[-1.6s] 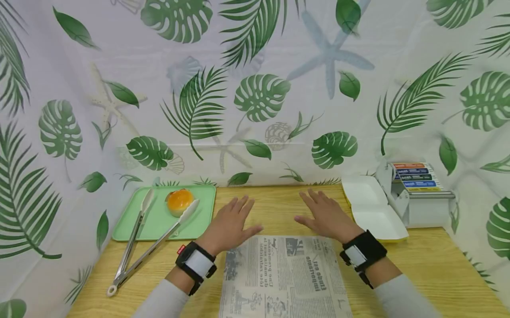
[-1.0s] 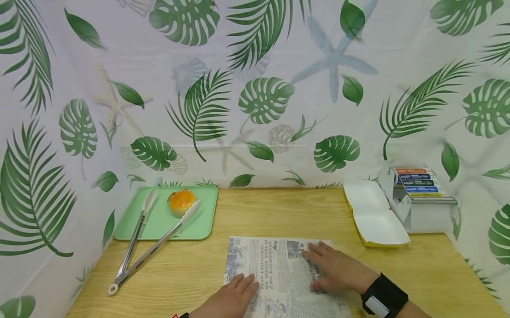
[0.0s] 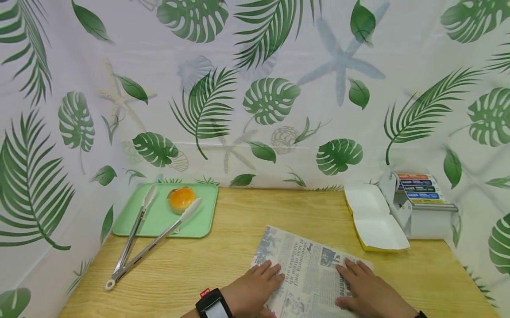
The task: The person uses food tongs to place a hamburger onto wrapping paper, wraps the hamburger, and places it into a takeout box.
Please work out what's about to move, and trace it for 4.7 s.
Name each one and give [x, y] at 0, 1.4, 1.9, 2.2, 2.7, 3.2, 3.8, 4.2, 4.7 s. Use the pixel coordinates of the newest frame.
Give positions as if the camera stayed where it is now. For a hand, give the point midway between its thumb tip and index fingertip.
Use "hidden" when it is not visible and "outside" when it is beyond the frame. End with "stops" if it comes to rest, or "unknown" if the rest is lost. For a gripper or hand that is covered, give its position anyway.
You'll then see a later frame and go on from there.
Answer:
green plastic tray: [167, 210] [167, 209] [166, 210] [175, 212] [201, 214] [219, 214] stops
white-tipped metal tongs: [147, 238] [147, 238] [147, 238] [157, 240] [188, 243] [208, 244] stops
hamburger: [182, 200] [182, 200] [182, 200] [191, 201] [216, 203] [234, 204] stops
left hand: [288, 286] [220, 226] [219, 226] [228, 228] [255, 230] [274, 231] [244, 226] [216, 238] [214, 240]
right hand: [335, 274] [324, 275] [324, 275] unknown

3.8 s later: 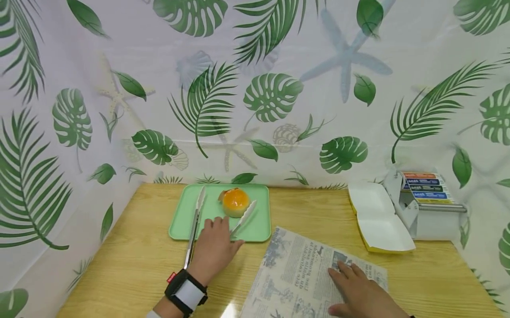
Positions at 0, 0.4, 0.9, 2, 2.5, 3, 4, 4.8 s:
white-tipped metal tongs: [209, 241] [207, 242] [206, 242] [286, 237] [314, 247] [323, 239] [270, 214] [279, 213]
left hand: [245, 225] [217, 237] [214, 240] [283, 235] [303, 252] [232, 234] [217, 234] [218, 235]
right hand: [329, 279] [328, 279] [328, 278] [299, 238] [308, 239] [327, 241] [285, 213] [297, 216]

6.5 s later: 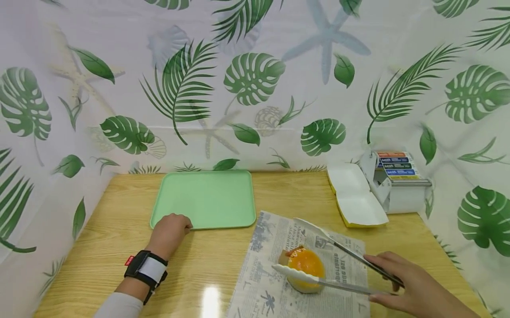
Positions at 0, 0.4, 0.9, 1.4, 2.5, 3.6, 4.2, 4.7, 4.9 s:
newsprint wrapping paper: [292, 284] [292, 284] [292, 284] [292, 284] [292, 284] [315, 284] [312, 276] [316, 268] [317, 267]
white-tipped metal tongs: [345, 268] [280, 206] [254, 192] [259, 190] stops
hamburger: [305, 269] [305, 269] [305, 269] [305, 269] [305, 269] [311, 258] [322, 264] stops
left hand: [204, 224] [203, 224] [201, 223] [203, 223] [224, 232] [280, 254] [291, 209] [297, 203] [300, 204]
right hand: [362, 264] [299, 205] [272, 187] [274, 184] [324, 211] [338, 258] stops

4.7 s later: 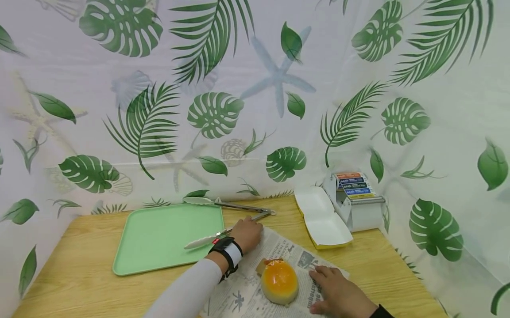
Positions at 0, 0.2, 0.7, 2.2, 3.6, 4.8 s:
newsprint wrapping paper: [276, 288] [276, 289] [275, 290] [287, 303] [286, 299] [284, 299]
left hand: [268, 227] [271, 228] [279, 235] [291, 276] [288, 271] [288, 272]
right hand: [313, 280] [312, 281] [311, 280] [313, 279] [305, 313] [311, 317]

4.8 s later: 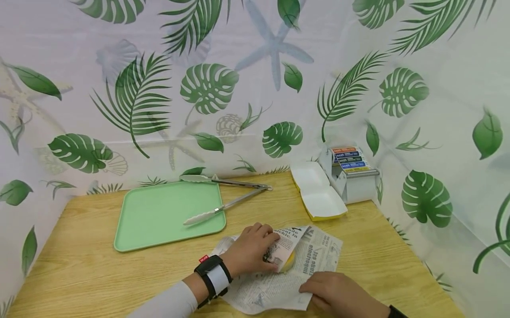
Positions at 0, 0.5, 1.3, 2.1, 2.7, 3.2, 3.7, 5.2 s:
newsprint wrapping paper: [282, 269] [279, 260] [276, 258] [281, 257] stops
left hand: [285, 245] [282, 237] [270, 230] [283, 245] stops
right hand: [307, 285] [297, 239] [295, 230] [290, 227] [287, 225] [286, 222] [291, 222] [297, 236]

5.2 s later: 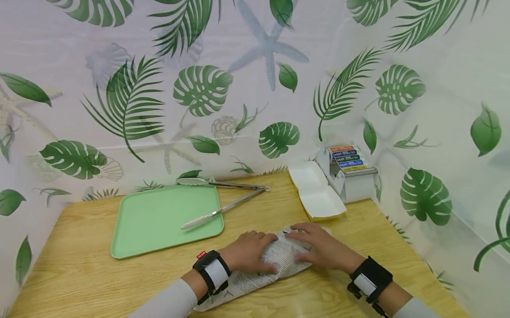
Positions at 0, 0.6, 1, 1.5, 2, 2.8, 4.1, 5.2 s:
right hand: [295, 237] [291, 244] [290, 244] [288, 243] [288, 241] [307, 234] [322, 229] [319, 240]

